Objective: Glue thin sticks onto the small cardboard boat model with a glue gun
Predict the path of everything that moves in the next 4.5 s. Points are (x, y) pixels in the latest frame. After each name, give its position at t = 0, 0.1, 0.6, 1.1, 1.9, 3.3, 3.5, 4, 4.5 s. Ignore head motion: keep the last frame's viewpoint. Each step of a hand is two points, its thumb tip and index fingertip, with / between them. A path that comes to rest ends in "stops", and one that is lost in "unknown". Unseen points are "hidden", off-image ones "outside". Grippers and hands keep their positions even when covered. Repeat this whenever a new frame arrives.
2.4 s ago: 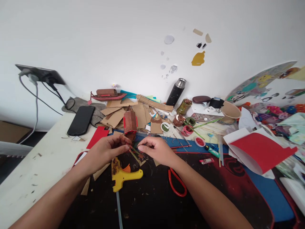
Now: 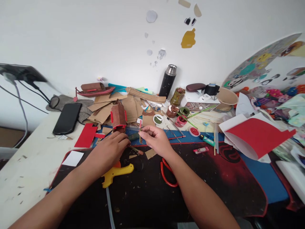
thin red-tipped stick oar: (140, 130) (141, 130) (133, 134) (126, 134) (124, 137) (126, 136) (125, 135) (132, 132) (136, 128)
thin red-tipped stick oar: (135, 149) (135, 147) (124, 143) (118, 143) (117, 149) (119, 150) (120, 145) (116, 145) (132, 168)
left hand: (124, 145)/(129, 147) (123, 145)/(127, 146) (115, 139)/(120, 139) (114, 139)/(118, 136) (115, 140)/(117, 126) (117, 147)/(117, 140) (118, 151)/(118, 143) (113, 154)/(117, 145) (122, 173)/(132, 171)
right hand: (138, 132)/(141, 134) (139, 132)/(141, 134) (131, 136)/(135, 137) (121, 135)/(128, 135) (120, 139)/(126, 139) (123, 137)/(127, 138) (121, 136)/(126, 137) (128, 132)/(132, 132) (132, 130)/(136, 131)

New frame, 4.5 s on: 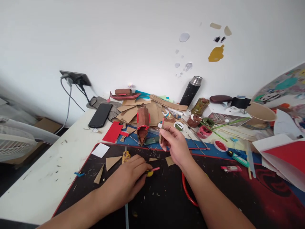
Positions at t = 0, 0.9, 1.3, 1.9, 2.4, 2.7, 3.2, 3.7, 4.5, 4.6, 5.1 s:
thin red-tipped stick oar: (162, 128) (159, 133) (156, 133) (149, 127) (147, 129) stops
thin red-tipped stick oar: (154, 170) (148, 166) (140, 142) (137, 126) (139, 127) stops
left hand: (144, 172)/(153, 173) (139, 168)/(147, 164) (136, 146)/(138, 143) (137, 130)/(135, 129) (138, 131)/(136, 130) (138, 132)/(137, 132) (137, 133)/(138, 132) (138, 133)/(138, 132) (138, 133)/(138, 132) (138, 133)/(138, 132) (136, 133)/(136, 131)
right hand: (159, 129)/(161, 132) (157, 131)/(158, 135) (154, 134)/(156, 136) (149, 132)/(151, 133) (147, 133)/(147, 133) stops

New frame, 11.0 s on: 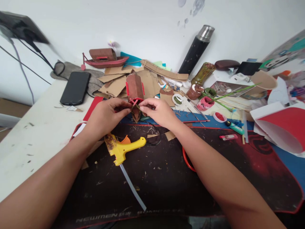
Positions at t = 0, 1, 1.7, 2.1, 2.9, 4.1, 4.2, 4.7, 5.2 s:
thin red-tipped stick oar: (137, 106) (137, 106) (137, 106) (137, 107) (138, 106) (138, 106) (138, 106) (139, 105) (146, 98)
thin red-tipped stick oar: (134, 105) (134, 106) (134, 105) (134, 106) (136, 105) (136, 105) (136, 105) (136, 105) (130, 99)
right hand: (140, 107)/(138, 108) (140, 107)/(138, 109) (140, 108)/(138, 109) (140, 108)/(138, 109) (141, 108)/(138, 108) (140, 107)/(138, 108) (140, 107)/(138, 108) (142, 106)/(140, 107) (147, 100)/(147, 101)

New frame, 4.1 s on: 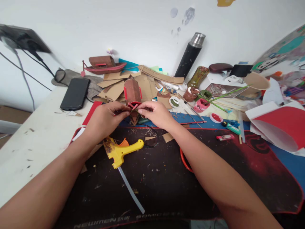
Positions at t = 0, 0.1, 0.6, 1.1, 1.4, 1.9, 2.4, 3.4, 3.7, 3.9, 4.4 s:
thin red-tipped stick oar: (135, 109) (135, 109) (137, 108) (143, 101) (142, 102) (151, 110) (143, 115) (159, 88) (166, 90) (155, 90) (149, 93)
thin red-tipped stick oar: (133, 109) (133, 108) (133, 109) (128, 103) (126, 102) (125, 103) (124, 102) (123, 102) (123, 105) (131, 106) (140, 104)
left hand: (129, 112)/(132, 112) (129, 112)/(132, 112) (129, 112)/(131, 112) (124, 108)/(127, 107) (122, 107)/(124, 107) (123, 107)/(124, 107) (122, 107)/(123, 107) (122, 106)/(122, 107) (122, 107)/(122, 107) (129, 110)/(129, 111) (139, 108)/(138, 110)
right hand: (138, 110)/(136, 111) (138, 110)/(136, 111) (139, 110)/(138, 110) (144, 103)/(144, 104) (144, 104)/(143, 105) (152, 112)/(152, 113) (143, 116)/(145, 117) (158, 88)/(160, 91) (165, 88)/(168, 91) (154, 91)/(157, 93) (147, 90)/(150, 94)

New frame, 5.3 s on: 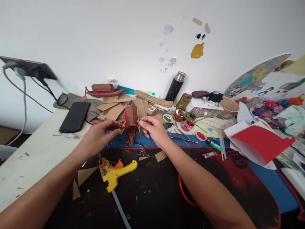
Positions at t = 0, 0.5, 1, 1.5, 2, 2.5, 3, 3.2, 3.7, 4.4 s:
thin red-tipped stick oar: (139, 123) (136, 126) (134, 131) stops
thin red-tipped stick oar: (124, 127) (128, 129) (128, 130) (130, 131) stops
left hand: (123, 129)/(123, 129) (125, 133)/(124, 131) (125, 132)/(126, 131) (126, 133)/(128, 133) (126, 133)/(128, 133) (126, 133)/(127, 133) (126, 134)/(128, 134) stops
right hand: (139, 121)/(140, 123) (139, 129)/(138, 131) (137, 132)/(136, 133) stops

